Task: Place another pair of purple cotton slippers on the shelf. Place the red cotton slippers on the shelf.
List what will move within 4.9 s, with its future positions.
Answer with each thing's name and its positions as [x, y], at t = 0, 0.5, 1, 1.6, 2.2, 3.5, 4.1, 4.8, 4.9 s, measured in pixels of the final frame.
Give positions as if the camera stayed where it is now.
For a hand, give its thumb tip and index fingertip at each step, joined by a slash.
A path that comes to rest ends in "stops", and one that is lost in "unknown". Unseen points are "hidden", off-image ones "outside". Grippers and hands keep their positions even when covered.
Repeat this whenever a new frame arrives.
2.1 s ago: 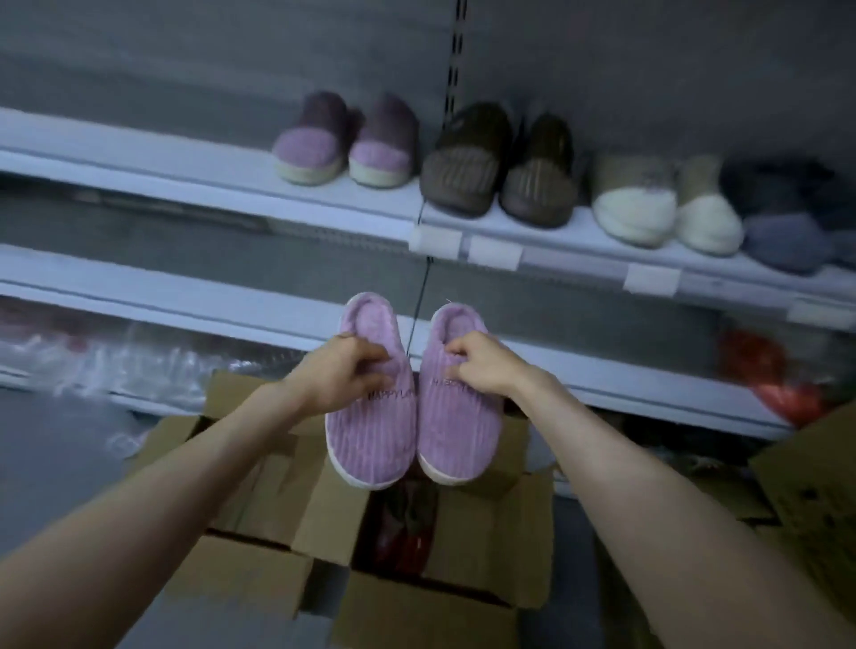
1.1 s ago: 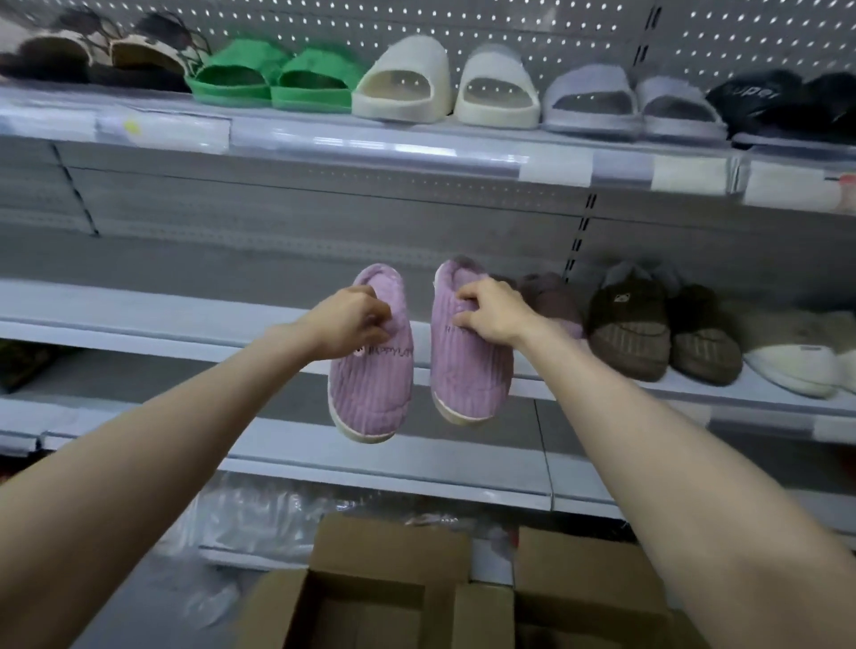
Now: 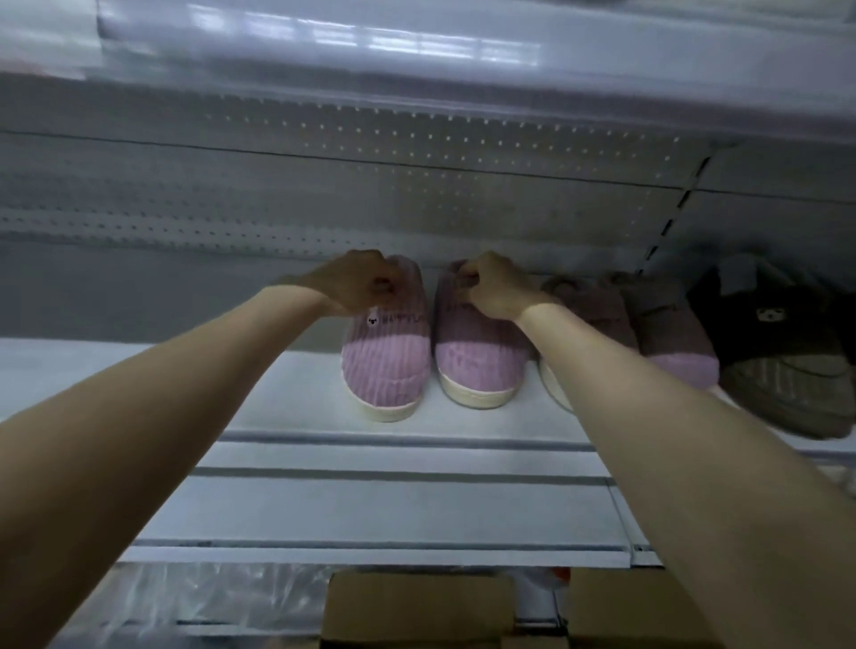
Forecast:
left hand: [396, 294]/[388, 298] [409, 288]/[415, 276] [570, 326]/[545, 222] outside outside/[750, 617] outside outside outside outside
right hand: [452, 295]/[451, 284] [456, 284]/[453, 271] [625, 314]/[631, 243] outside outside/[804, 606] outside outside outside outside

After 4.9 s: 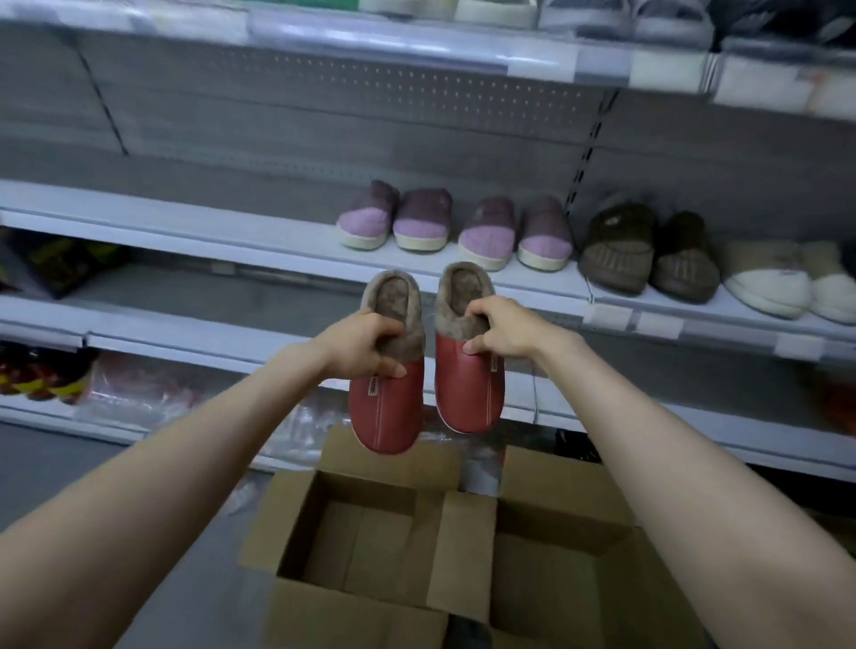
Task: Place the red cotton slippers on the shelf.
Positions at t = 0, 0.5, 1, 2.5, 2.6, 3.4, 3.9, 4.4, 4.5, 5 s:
red fur-lined slipper: [388, 361] [265, 233] [217, 172] [151, 158] [151, 158] [151, 158] [204, 182] [217, 185] [220, 185] [229, 185]
red fur-lined slipper: [468, 348] [351, 227] [290, 179] [258, 189] [258, 189] [258, 189] [270, 195] [278, 197] stops
left hand: [404, 375]/[385, 352] [291, 251]/[270, 228] [241, 187]/[233, 175] [230, 147]/[238, 106] [225, 141]/[231, 96] [188, 194]/[190, 143] [223, 218]/[216, 180] [233, 218]/[226, 181] [236, 217]/[228, 180] [237, 213]/[234, 180]
right hand: [460, 349]/[460, 328] [343, 221]/[348, 202] [281, 167]/[290, 147] [278, 153]/[296, 120] [270, 147]/[288, 111] [237, 194]/[260, 154] [253, 221]/[281, 186] [261, 216]/[287, 187] stops

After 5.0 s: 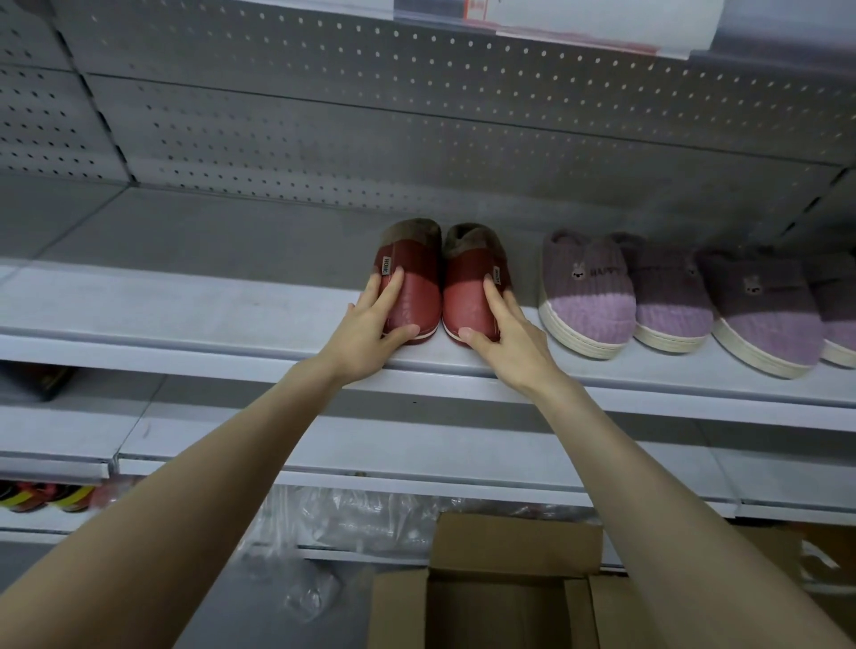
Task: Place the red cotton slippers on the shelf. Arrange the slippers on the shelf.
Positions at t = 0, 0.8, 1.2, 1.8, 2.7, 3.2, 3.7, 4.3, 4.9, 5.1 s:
purple ribbed cotton slipper: [586, 293] [586, 293] [586, 293] [586, 293] [586, 293] [586, 293] [595, 290] [596, 281] stops
left hand: [416, 321]/[397, 261] [417, 308]/[399, 250] [417, 308]/[399, 250] [418, 305]/[398, 250] [518, 280]/[503, 234] [638, 329]/[615, 264] [626, 352]/[614, 282] [623, 331]/[616, 271] stops
right hand: [462, 324]/[488, 269] [460, 312]/[484, 259] [462, 309]/[485, 257] [461, 310]/[485, 257] [587, 295]/[595, 257] [710, 322]/[702, 276] [665, 342]/[666, 283] [655, 345]/[665, 275] [651, 334]/[657, 274] [650, 331]/[654, 273]

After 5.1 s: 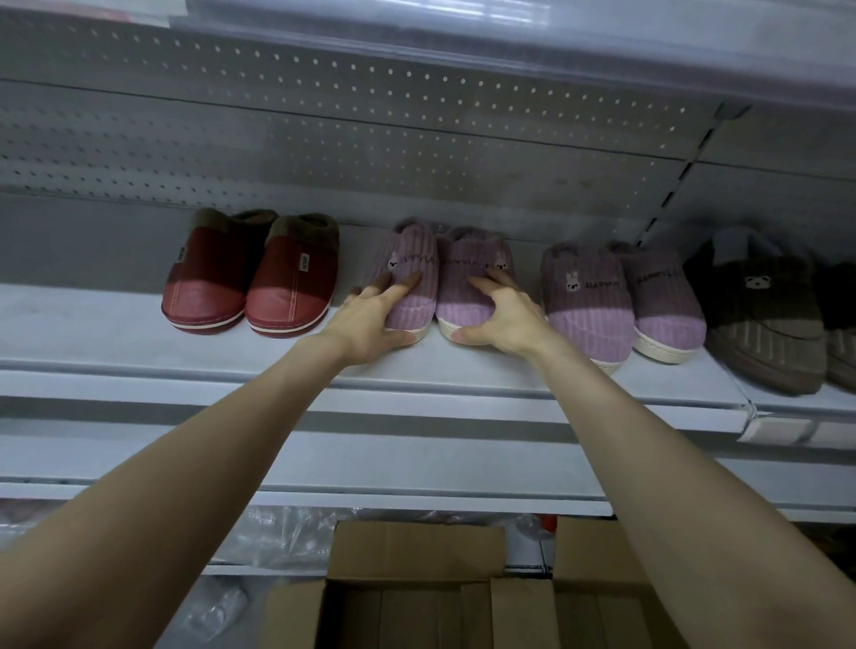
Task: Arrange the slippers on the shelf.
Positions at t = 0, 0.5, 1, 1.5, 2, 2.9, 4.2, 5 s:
purple ribbed cotton slipper: [588, 302] [588, 302] [588, 302] [588, 302] [588, 302] [598, 310] [570, 296] [569, 293]
purple ribbed cotton slipper: [663, 302] [663, 302] [663, 302] [663, 302] [663, 302] [660, 306] [623, 300] [627, 297]
left hand: [418, 331]/[416, 265] [409, 327]/[407, 263] [411, 326]/[407, 264] [419, 317]/[417, 268] [567, 296]/[557, 212] [642, 377]/[633, 298] [594, 352]/[599, 294] [587, 343]/[591, 285]
right hand: [454, 331]/[470, 271] [444, 330]/[459, 269] [444, 330]/[459, 272] [481, 329]/[485, 277] [638, 299]/[644, 238] [699, 348]/[689, 283] [635, 352]/[622, 279] [643, 352]/[641, 267]

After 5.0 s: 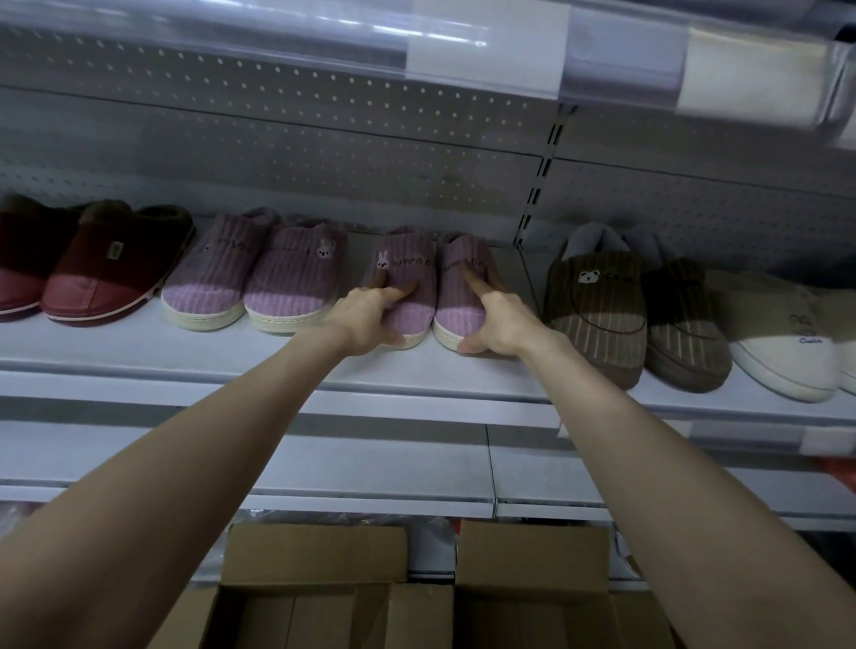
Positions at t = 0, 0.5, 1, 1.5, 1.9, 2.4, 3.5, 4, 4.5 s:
brown ribbed slipper: [682, 317] [682, 317] [682, 317] [682, 317] [682, 317] [681, 311] [666, 302] [662, 297] [659, 294]
left hand: [403, 335]/[415, 277] [402, 335]/[413, 278] [440, 311]/[436, 262] [636, 312]/[616, 243] [721, 363]/[692, 294] [653, 389]/[652, 313] [627, 362]/[630, 298] [619, 354]/[626, 293] [619, 354]/[626, 293]
right hand: [461, 345]/[464, 259] [461, 345]/[464, 258] [506, 321]/[519, 272] [702, 317]/[699, 267] [778, 363]/[763, 313] [709, 379]/[701, 314] [676, 370]/[676, 291] [669, 363]/[668, 284] [668, 362]/[668, 284]

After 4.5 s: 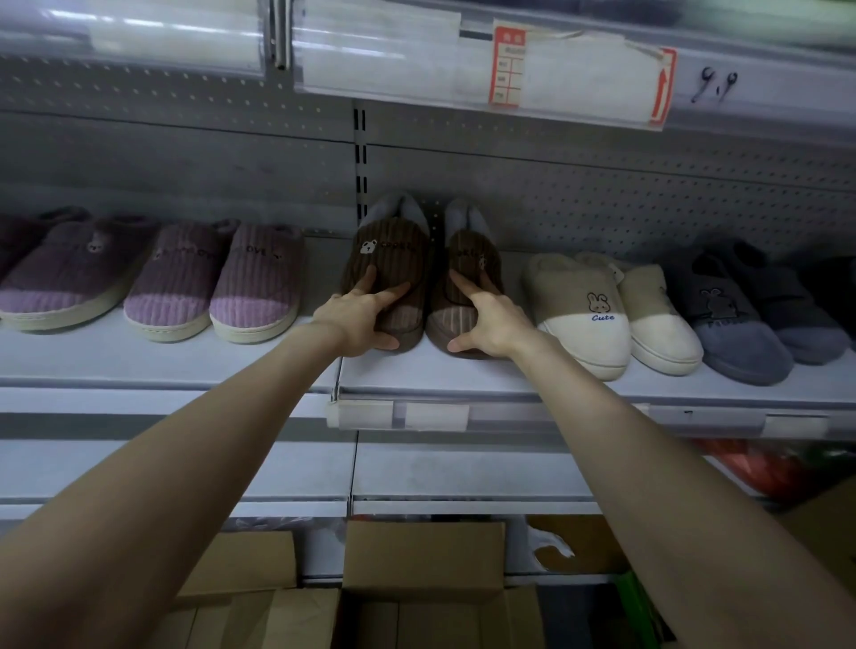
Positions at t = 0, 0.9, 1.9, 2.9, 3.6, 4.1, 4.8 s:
cream bunny slipper: [580, 313] [580, 313] [591, 316] [578, 309] [572, 296] [575, 296] [605, 304]
cream bunny slipper: [658, 318] [658, 318] [660, 318] [634, 310] [623, 299] [621, 299] [623, 312]
left hand: [397, 339]/[409, 276] [507, 306]/[489, 263] [655, 379]/[619, 320] [610, 356]/[595, 303] [591, 342]/[577, 293] [588, 343]/[577, 293] [626, 334]/[606, 286]
right hand: [450, 345]/[453, 265] [574, 310]/[575, 265] [705, 368]/[687, 318] [657, 368]/[654, 304] [647, 348]/[644, 283] [645, 348]/[641, 283] [686, 339]/[678, 292]

